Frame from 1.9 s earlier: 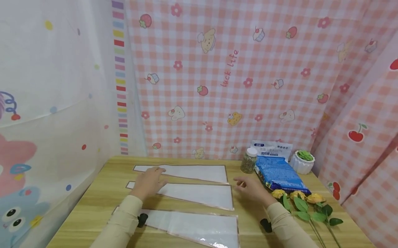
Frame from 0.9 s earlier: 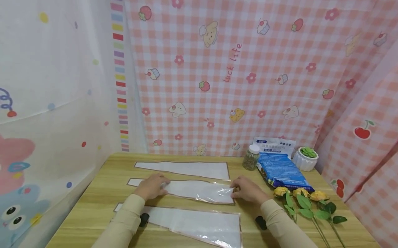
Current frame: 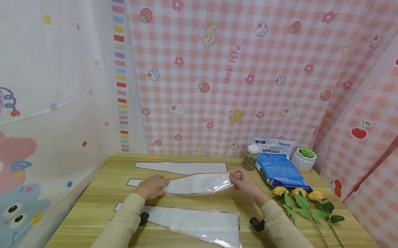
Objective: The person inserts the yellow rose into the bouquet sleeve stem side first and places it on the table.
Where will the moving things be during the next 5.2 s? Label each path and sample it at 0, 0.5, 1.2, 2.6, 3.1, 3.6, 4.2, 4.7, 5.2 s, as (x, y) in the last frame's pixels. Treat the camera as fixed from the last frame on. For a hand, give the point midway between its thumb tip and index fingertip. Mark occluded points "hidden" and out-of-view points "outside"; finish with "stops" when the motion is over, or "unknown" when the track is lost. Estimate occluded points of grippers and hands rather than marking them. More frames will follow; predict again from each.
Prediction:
clear white bouquet sleeve: (190, 185) (189, 184) (188, 183) (170, 189) (170, 188) stops
left hand: (169, 185) (169, 185) (169, 185) (205, 179) stops
right hand: (229, 174) (227, 172) (222, 174) (211, 179) (213, 181) (233, 175) (282, 188) (287, 209) (287, 213)

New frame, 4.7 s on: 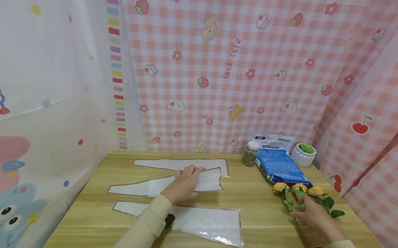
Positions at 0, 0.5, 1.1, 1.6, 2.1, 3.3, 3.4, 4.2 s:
yellow rose with stem: (291, 207) (293, 208) (293, 203) (290, 186) (279, 163) (266, 162) (265, 162) (253, 168)
right hand: (287, 205) (287, 209) (285, 198) (283, 177) (275, 156) (265, 152) (265, 153) (254, 155)

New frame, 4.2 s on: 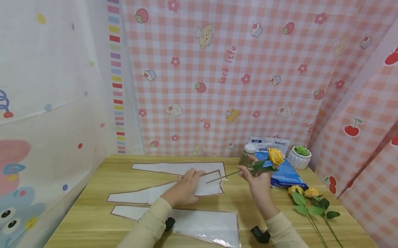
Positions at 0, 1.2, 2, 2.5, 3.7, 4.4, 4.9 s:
yellow rose with stem: (249, 169) (239, 172) (227, 174) (221, 176) (206, 182) (203, 184) (199, 185)
right hand: (251, 157) (263, 158) (253, 159) (245, 163) (229, 172) (227, 176) (224, 179)

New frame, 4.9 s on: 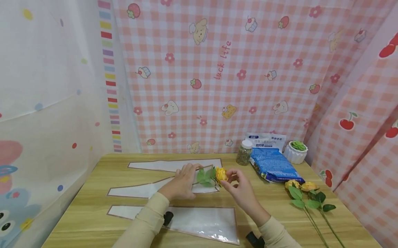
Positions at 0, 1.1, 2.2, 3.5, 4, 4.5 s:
clear white bouquet sleeve: (167, 185) (167, 182) (171, 182) (188, 180) (186, 182) (185, 186)
yellow rose with stem: (197, 183) (194, 181) (190, 182) (192, 181) (190, 184) (188, 186)
left hand: (198, 178) (198, 177) (201, 178) (195, 175) (191, 178) (187, 182)
right hand: (221, 176) (220, 177) (213, 176) (222, 178) stops

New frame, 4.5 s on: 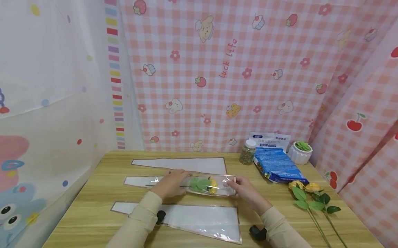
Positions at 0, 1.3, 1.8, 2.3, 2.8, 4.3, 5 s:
clear white bouquet sleeve: (185, 164) (185, 164) (185, 164) (185, 161) (189, 162) (197, 163) (197, 162)
right hand: (225, 180) (235, 170) (225, 163) (219, 166) (223, 166) (225, 156) (223, 159)

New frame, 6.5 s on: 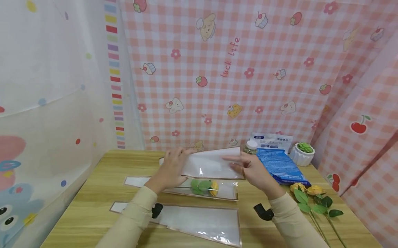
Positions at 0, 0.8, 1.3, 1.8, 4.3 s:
clear white bouquet sleeve: (200, 165) (196, 167) (190, 168) (195, 170) (189, 175)
left hand: (192, 160) (176, 163) (172, 163) (195, 170) (196, 171)
right hand: (223, 159) (226, 169) (224, 172) (219, 172) unknown

